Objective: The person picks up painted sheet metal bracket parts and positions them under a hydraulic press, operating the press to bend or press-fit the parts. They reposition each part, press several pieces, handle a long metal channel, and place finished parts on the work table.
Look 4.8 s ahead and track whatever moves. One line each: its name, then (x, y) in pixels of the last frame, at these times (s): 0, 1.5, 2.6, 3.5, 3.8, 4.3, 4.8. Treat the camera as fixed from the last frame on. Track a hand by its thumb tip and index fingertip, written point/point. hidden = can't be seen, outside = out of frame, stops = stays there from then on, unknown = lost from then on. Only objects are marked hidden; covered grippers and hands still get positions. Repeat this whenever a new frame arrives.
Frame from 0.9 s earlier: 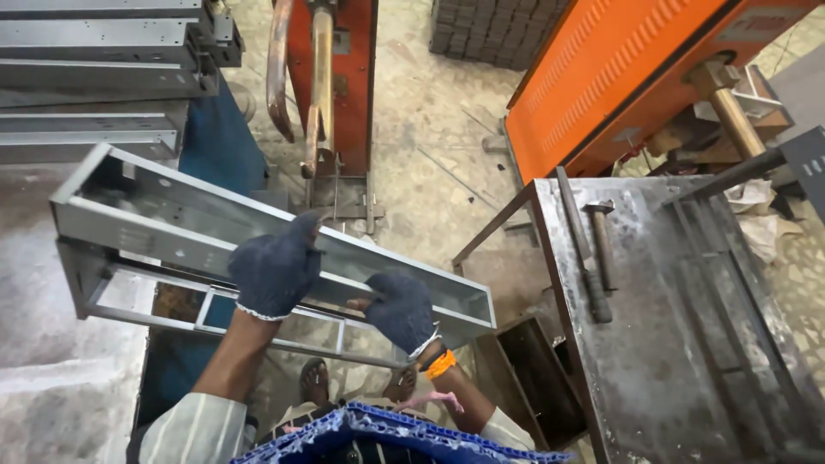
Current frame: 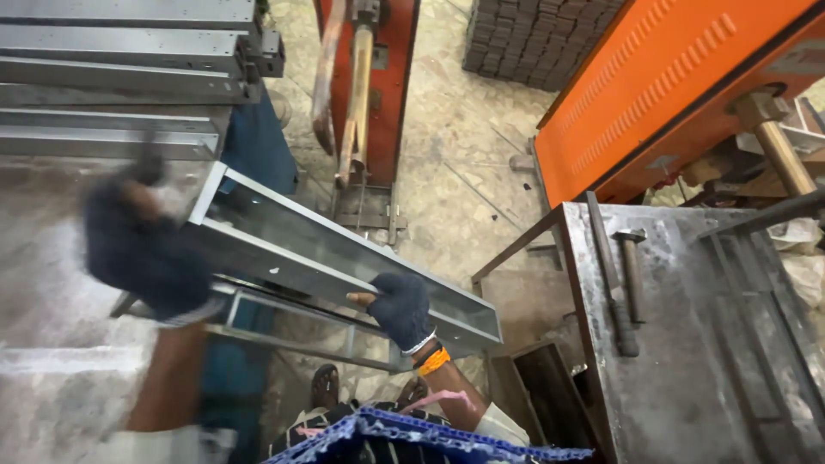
long grey sheet metal frame: (322, 277) (275, 275) (277, 230) (281, 216) (283, 222) stops
small grey metal bracket strip: hidden (264, 176) (277, 143) (369, 186) (375, 171) (373, 174) (358, 156)
left hand: (131, 183)/(151, 172) (253, 190)/(268, 202) (267, 154)/(280, 170) (300, 189)/(292, 151) (302, 170)/(295, 144) stops
right hand: (346, 296)/(379, 301) (317, 255)/(372, 179) (325, 209)/(353, 143) (364, 199)/(363, 190) (389, 174)/(388, 160) (386, 171)/(382, 160) (369, 147)/(356, 137)

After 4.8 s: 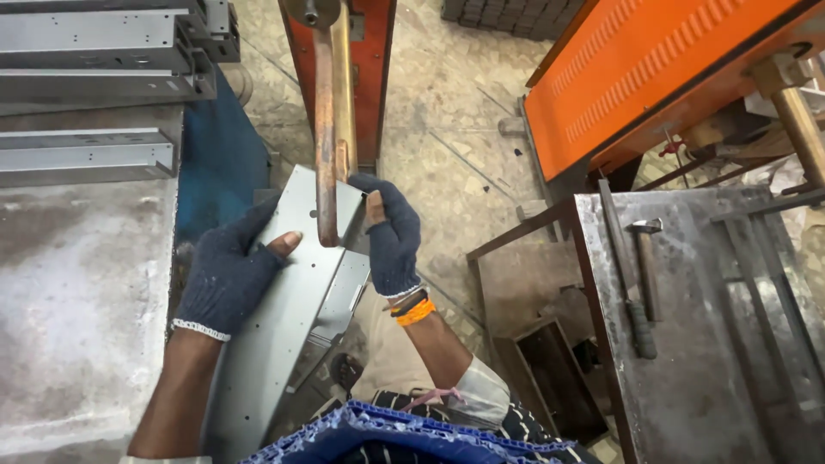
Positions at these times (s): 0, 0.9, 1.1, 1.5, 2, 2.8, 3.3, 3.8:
long grey sheet metal frame: (277, 309) (271, 306) (271, 310) (267, 319) stops
left hand: (292, 237)/(278, 202) (291, 231)/(277, 201) (289, 230)/(278, 199) (284, 238)/(265, 206) (281, 246)/(269, 214) (281, 247)/(269, 216) (284, 250)/(266, 217) (283, 248)/(274, 216)
right hand: (374, 194)/(357, 180) (315, 232)/(352, 178) (314, 234)/(350, 177) (314, 248)/(349, 188) (308, 253)/(346, 198) (308, 259)/(342, 198) (309, 254)/(342, 198) (320, 251)/(348, 198)

